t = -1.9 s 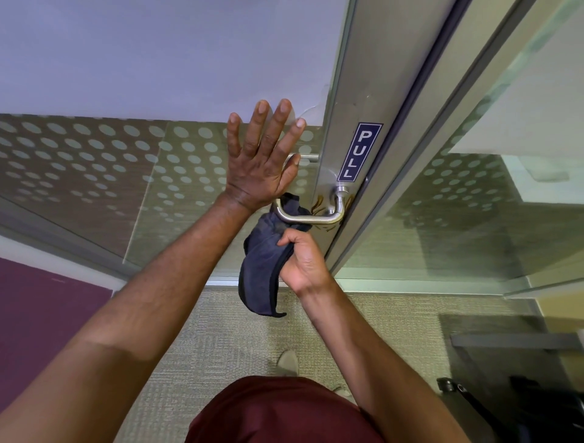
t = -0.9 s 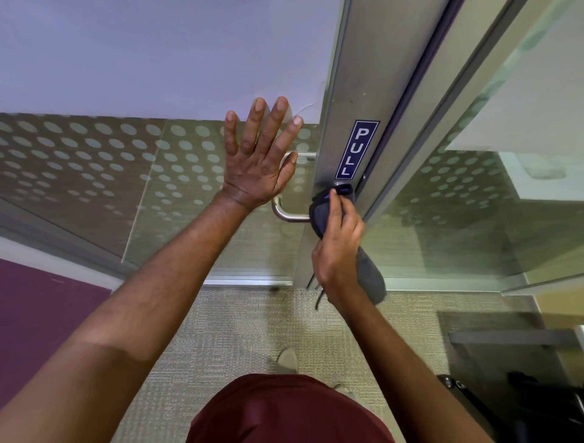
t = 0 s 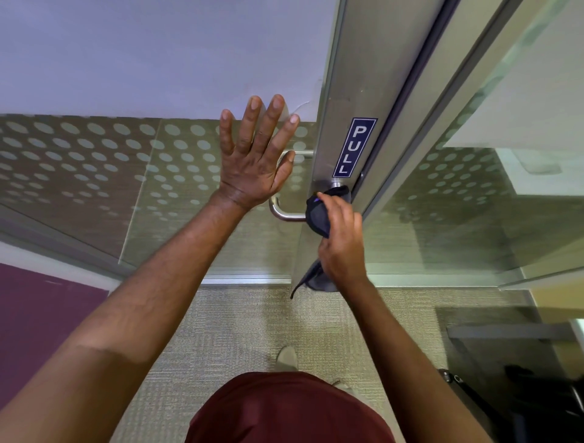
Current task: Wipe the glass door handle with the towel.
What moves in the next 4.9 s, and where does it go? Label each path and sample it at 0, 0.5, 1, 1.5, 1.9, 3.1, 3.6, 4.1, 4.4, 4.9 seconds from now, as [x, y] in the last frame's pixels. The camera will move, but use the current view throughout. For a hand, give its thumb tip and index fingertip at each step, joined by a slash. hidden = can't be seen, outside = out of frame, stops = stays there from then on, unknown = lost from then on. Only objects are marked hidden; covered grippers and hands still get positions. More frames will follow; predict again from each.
dark grey and purple towel: [319, 224] [310, 282] [258, 229] [337, 227] [288, 259] [346, 239] [293, 222] [284, 223] [337, 277] [332, 206]
right hand: [337, 241]/[327, 196] [318, 241]/[314, 198] [271, 245]/[267, 195] [330, 246]/[347, 204] [324, 233]/[309, 221] [343, 245]/[340, 218] [300, 238]/[307, 200] [303, 250]/[272, 222] [350, 259]/[346, 238] [340, 234]/[349, 186]

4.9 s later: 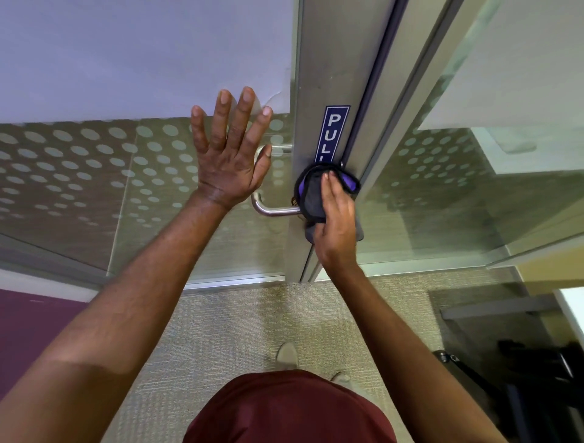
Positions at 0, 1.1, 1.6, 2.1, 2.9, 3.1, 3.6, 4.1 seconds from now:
dark grey and purple towel: [315, 198] [313, 237] [321, 247] [321, 213] [308, 224] [312, 224] [317, 212] [304, 229]
right hand: [325, 226]/[330, 177] [322, 254]/[322, 211] [333, 242]/[345, 216] [318, 228]/[329, 190] [319, 217]/[334, 186] [311, 235]/[319, 212] [311, 224]/[319, 202] [299, 241]/[311, 225]

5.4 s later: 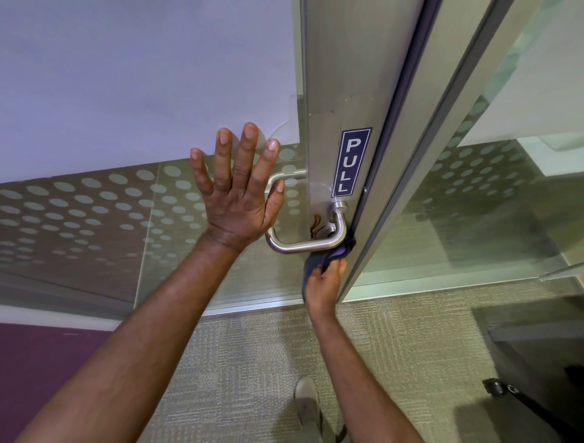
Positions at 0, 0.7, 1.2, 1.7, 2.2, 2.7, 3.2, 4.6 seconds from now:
dark grey and purple towel: [321, 259] [308, 260] [309, 260] [309, 280] [340, 257] [341, 253] [310, 269] [319, 280]
right hand: [318, 272]/[323, 260] [312, 269]/[317, 266] [318, 269]/[322, 261] [324, 274]/[324, 260] [346, 266]/[339, 248] [345, 270]/[340, 245] [314, 274]/[319, 264] [326, 279]/[328, 260]

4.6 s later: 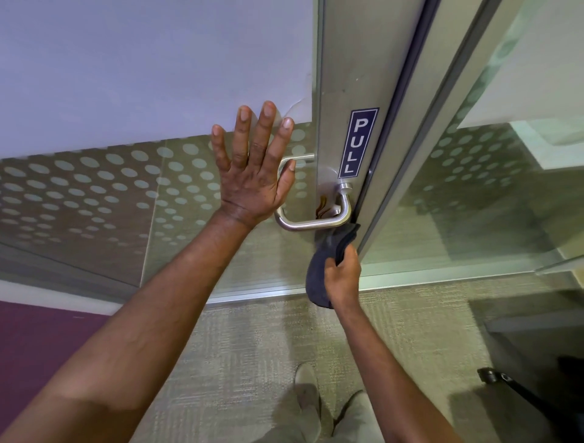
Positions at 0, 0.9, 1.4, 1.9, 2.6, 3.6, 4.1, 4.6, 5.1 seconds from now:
dark grey and purple towel: [324, 260] [324, 217] [323, 209] [322, 221] [319, 218] [321, 224] stops
right hand: [330, 259]/[333, 242] [306, 242]/[312, 221] [316, 232]/[317, 211] [314, 251]/[310, 225] [314, 240]/[311, 220] [313, 251]/[310, 229] [310, 239]/[314, 219] [310, 238]/[313, 216] [310, 247]/[313, 226]

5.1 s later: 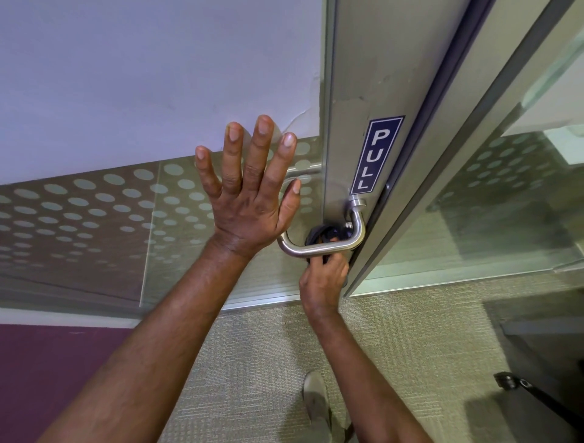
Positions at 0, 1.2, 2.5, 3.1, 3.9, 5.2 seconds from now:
dark grey and purple towel: [327, 237] [326, 257] [324, 231] [325, 256] [337, 257] [349, 255]
right hand: [317, 265]/[320, 242] [315, 284]/[313, 256] [316, 250]/[318, 230] [312, 269]/[314, 247] [342, 268]/[352, 249] [365, 257]/[363, 225]

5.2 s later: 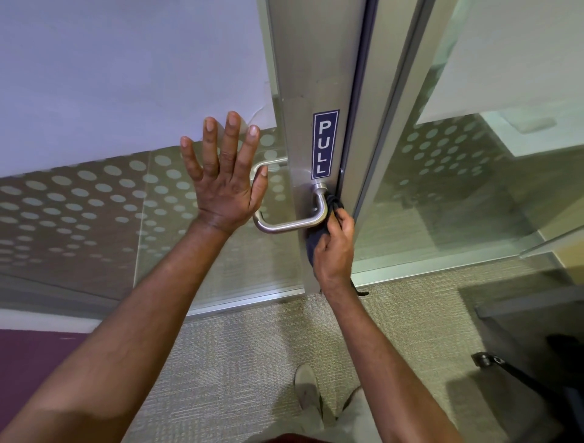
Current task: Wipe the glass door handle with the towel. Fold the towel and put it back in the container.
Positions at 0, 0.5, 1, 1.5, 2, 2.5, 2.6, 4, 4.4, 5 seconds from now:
dark grey and purple towel: [318, 235] [322, 273] [354, 271] [376, 303] [377, 327] [436, 338] [455, 341] outside outside outside
left hand: [258, 160]/[243, 122] [258, 161]/[240, 122] [310, 271]/[301, 239] [347, 293]/[359, 292] [348, 300]/[361, 302] [399, 304]/[402, 336] [413, 299]/[398, 338] outside outside outside
right hand: [332, 235]/[329, 208] [341, 254]/[337, 228] [378, 272]/[369, 225] [419, 268]/[413, 246] [417, 328]/[431, 284] [489, 328]/[489, 308] [507, 328]/[511, 320] outside outside outside

